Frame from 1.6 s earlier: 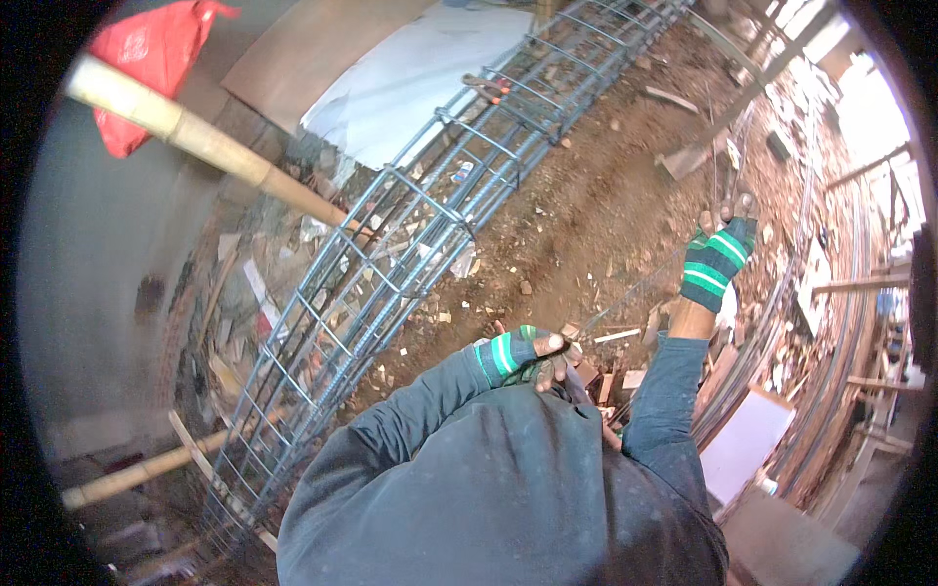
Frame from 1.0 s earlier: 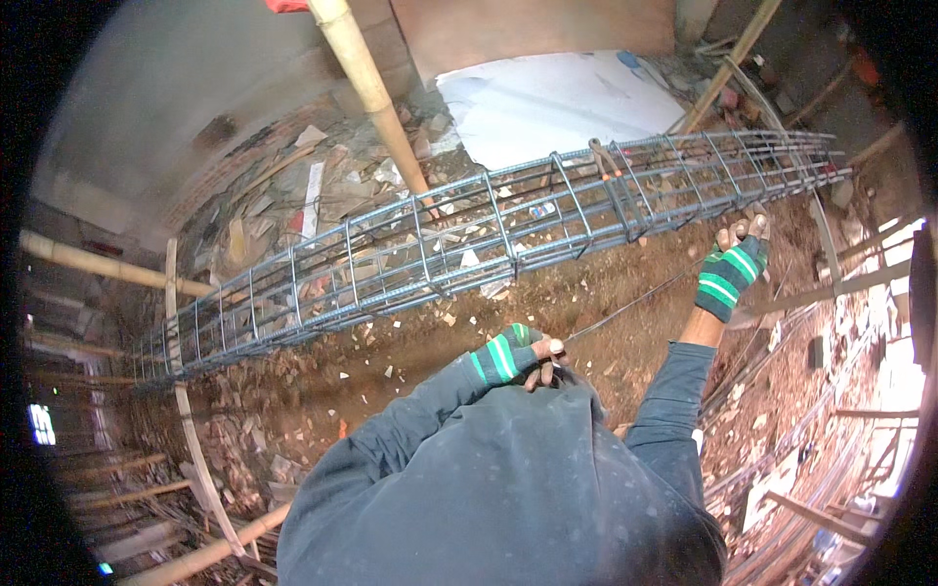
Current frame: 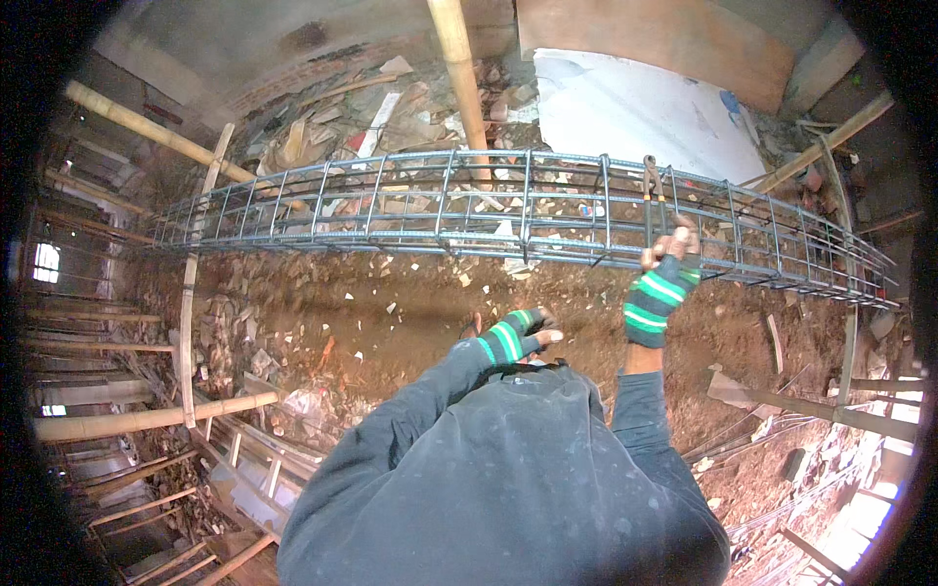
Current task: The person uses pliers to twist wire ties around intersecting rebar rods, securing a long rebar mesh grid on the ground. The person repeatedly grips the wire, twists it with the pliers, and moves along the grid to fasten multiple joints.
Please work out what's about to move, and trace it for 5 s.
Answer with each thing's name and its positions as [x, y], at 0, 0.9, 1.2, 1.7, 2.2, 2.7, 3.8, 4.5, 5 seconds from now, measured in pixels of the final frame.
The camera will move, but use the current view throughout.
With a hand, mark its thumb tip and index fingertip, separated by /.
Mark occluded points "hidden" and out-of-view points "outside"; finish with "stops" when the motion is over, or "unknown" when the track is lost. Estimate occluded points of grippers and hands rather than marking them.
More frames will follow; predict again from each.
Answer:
metal pliers with dark handles: [654, 205] [654, 205] [654, 205] [654, 205] [654, 205] [654, 205] [654, 205] [656, 202] [598, 301]
thin tie wire: [608, 293] [512, 272] [528, 255] [529, 257] [529, 257] [527, 270] [525, 276] [492, 276] [510, 292]
left hand: [554, 337]/[554, 332] [504, 274]/[506, 270] [517, 255]/[519, 256] [521, 263]/[517, 265] [518, 263]/[518, 263] [524, 288]/[525, 280] [562, 325]/[560, 301] [448, 296]/[456, 292] [501, 324]/[494, 340]
right hand: [684, 230]/[676, 220] [521, 275]/[525, 270] [545, 264]/[549, 253] [541, 262]/[546, 243] [544, 258]/[551, 260] [531, 270]/[533, 269] [544, 325]/[548, 330] [643, 212]/[664, 197] [585, 309]/[582, 312]

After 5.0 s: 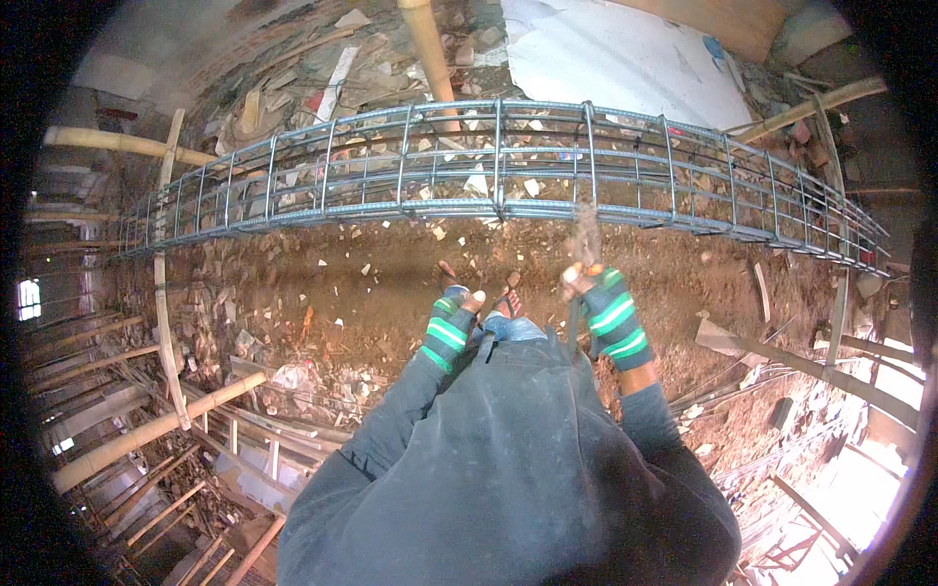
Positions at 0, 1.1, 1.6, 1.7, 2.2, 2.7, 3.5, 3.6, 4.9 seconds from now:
metal pliers with dark handles: [585, 264] [515, 269] [527, 267] [517, 263] [499, 267] [498, 277] [512, 273] [513, 274] [506, 268]
thin tie wire: [487, 256] [491, 238] [494, 226] [485, 221] [470, 226] [472, 228] [485, 234] [486, 234] hidden
left hand: [479, 293]/[473, 310] [510, 270]/[494, 252] [532, 238]/[531, 258] [529, 233]/[525, 253] [519, 229]/[511, 241] [515, 258]/[511, 263] [518, 267]/[530, 258] [519, 268]/[534, 258] [520, 233]/[510, 251]
right hand: [570, 274]/[567, 277] [512, 269]/[503, 276] [526, 314]/[537, 281] [513, 311]/[537, 277] [496, 279]/[497, 267] [486, 327]/[493, 332] [519, 294]/[506, 299] [519, 293]/[507, 299] [498, 289]/[496, 280]

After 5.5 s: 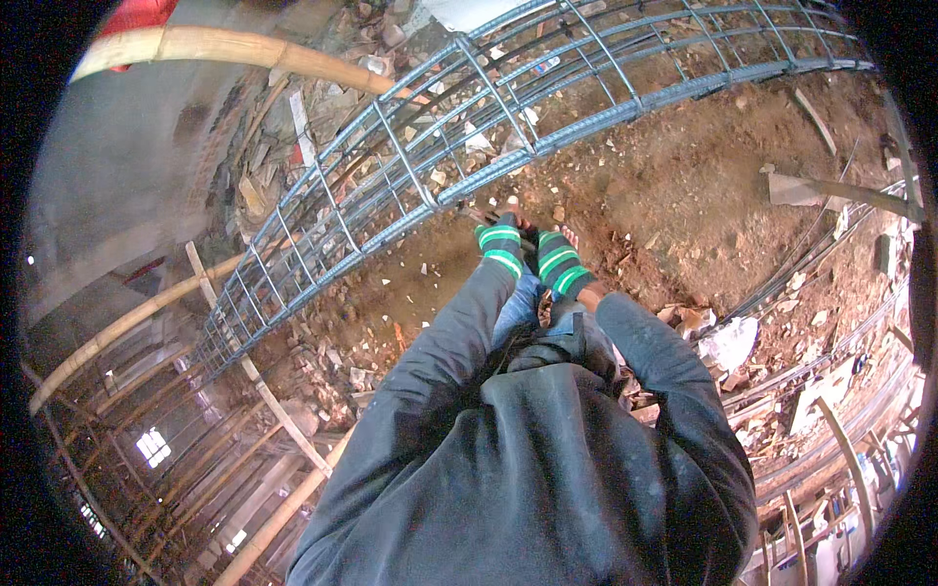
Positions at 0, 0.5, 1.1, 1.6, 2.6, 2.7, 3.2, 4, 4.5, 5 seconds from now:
metal pliers with dark handles: [516, 231] [498, 256] [511, 247] [517, 251] [656, 220] [680, 195] [667, 27] [654, 29] stops
thin tie wire: hidden hidden hidden hidden [528, 185] [524, 188] [522, 209] [556, 168] [553, 156] [553, 155]
left hand: [510, 198]/[510, 215] [507, 229]/[507, 245] [521, 215]/[518, 227] [533, 216]/[525, 244] [527, 213]/[533, 197] [519, 219]/[522, 194] [519, 221]/[520, 203] [540, 178]/[533, 168] [544, 163]/[546, 161] [539, 169]/[544, 170]
right hand: [535, 251]/[539, 242] [509, 281]/[505, 305] [529, 282]/[531, 257] [519, 301]/[529, 303] [623, 234]/[633, 217] [650, 207]/[671, 185] [653, 48]/[683, 37] [583, 174]/[581, 161] [563, 150]/[550, 116] [569, 154]/[559, 122]

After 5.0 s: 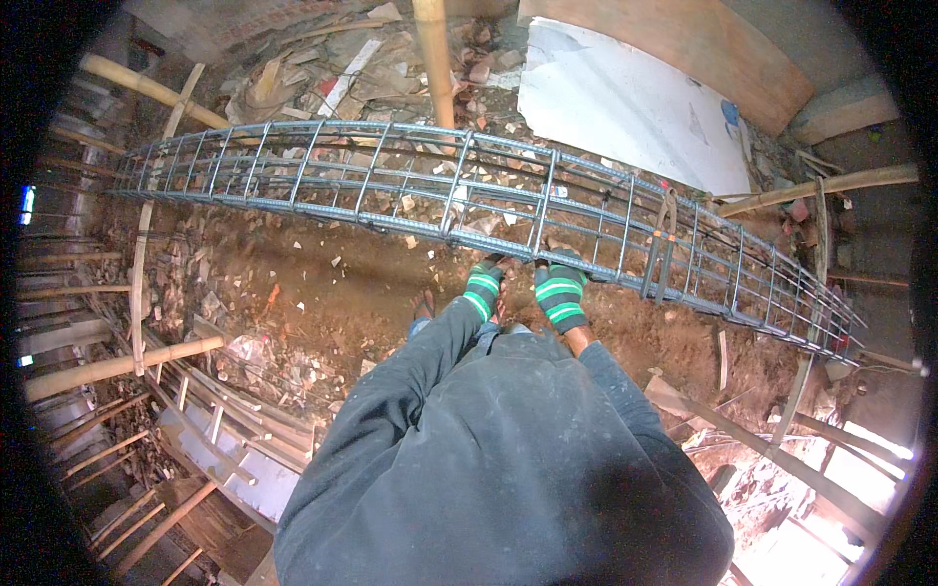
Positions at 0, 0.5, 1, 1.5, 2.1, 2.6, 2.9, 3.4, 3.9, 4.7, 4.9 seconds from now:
thin tie wire: [525, 261] [516, 278] [533, 265] [538, 265] [533, 273] [530, 268] [520, 265] [533, 265] [529, 275] [514, 265] [515, 264]
left hand: [507, 262]/[509, 266] [500, 257]/[505, 264] [521, 269]/[522, 264] [519, 263]/[518, 260] [524, 265]/[529, 266] [526, 263]/[529, 264] [518, 262]/[525, 263] [519, 259]/[521, 263] [527, 257]/[526, 267] [504, 251]/[508, 259] [505, 266]/[508, 265]
right hand: [537, 269]/[548, 244] [526, 301]/[528, 289] [541, 265]/[551, 260] [558, 267]/[563, 271] [539, 286]/[539, 283] [520, 292]/[521, 284] [508, 280]/[509, 273] [534, 263]/[556, 268] [529, 276]/[542, 277] [525, 272]/[530, 274] [528, 274]/[522, 277]

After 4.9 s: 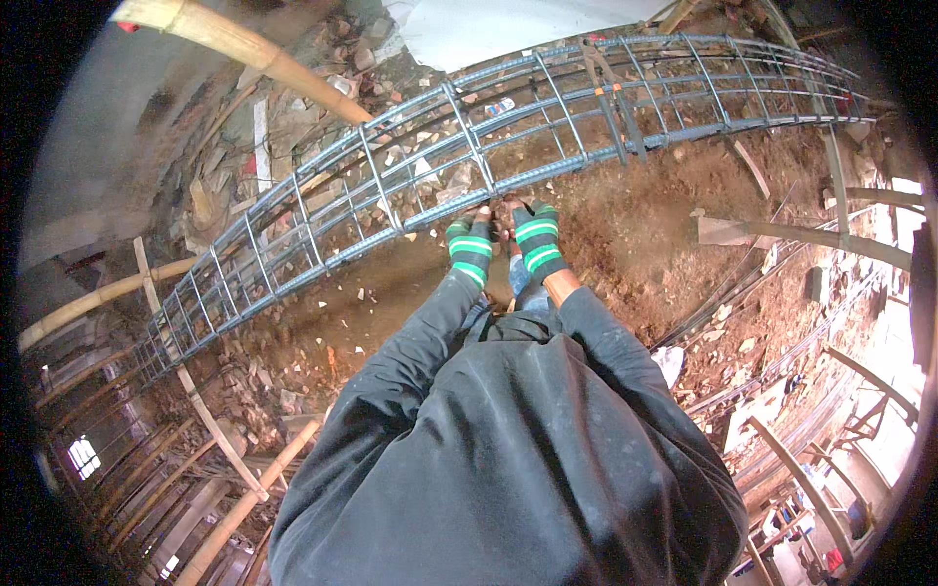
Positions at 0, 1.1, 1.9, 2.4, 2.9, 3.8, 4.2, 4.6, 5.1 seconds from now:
metal pliers with dark handles: [611, 97] [611, 97] [611, 97] [609, 101] [530, 259] [515, 253] [517, 246] [520, 240] [528, 242]
left hand: [486, 210]/[489, 207] [570, 232]/[533, 210] [352, 525]/[427, 537] [318, 577]/[400, 579] [501, 250]/[502, 247] [512, 237]/[509, 238] [519, 235]/[514, 234] [524, 232]/[522, 237] [523, 227]/[512, 227]
right hand: [512, 203]/[510, 209] [509, 226]/[496, 233] [536, 214]/[536, 205] [601, 121]/[618, 100] [529, 279]/[528, 259] [509, 278]/[511, 267] [519, 271]/[522, 250] [519, 272]/[530, 240] [530, 296]/[541, 253]

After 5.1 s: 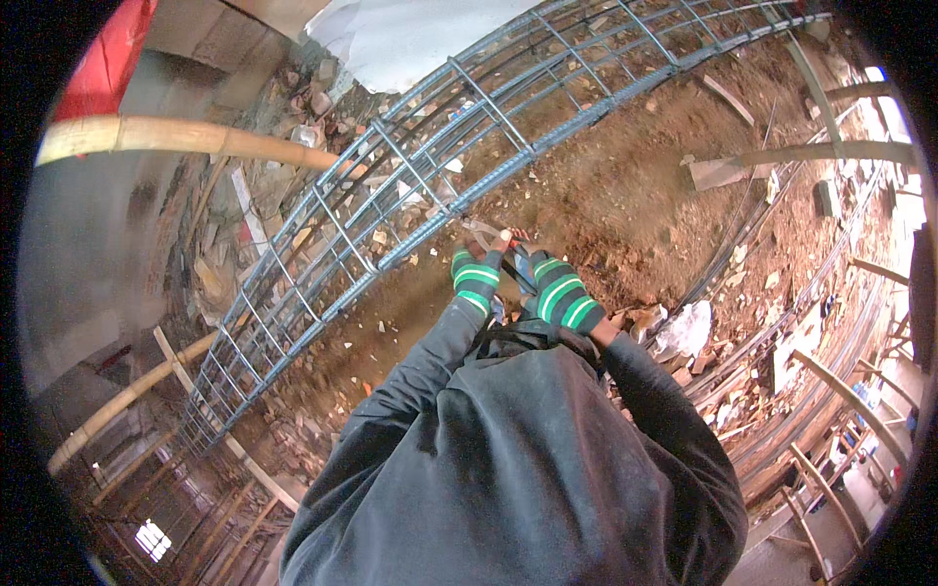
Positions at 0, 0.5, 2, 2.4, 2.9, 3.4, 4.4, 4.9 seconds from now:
left hand: [501, 232]/[492, 234] [499, 217]/[503, 224] [472, 239]/[477, 253] [487, 240]/[484, 245] [487, 240]/[481, 246] [488, 242]/[484, 239] [500, 212]/[513, 235] [503, 213]/[510, 228]
right hand: [525, 299]/[527, 253] [526, 275]/[532, 239] [508, 271]/[520, 250] [511, 267]/[505, 262] [525, 259]/[504, 254] [520, 262]/[505, 254] [556, 265]/[540, 244] [533, 274]/[532, 252]

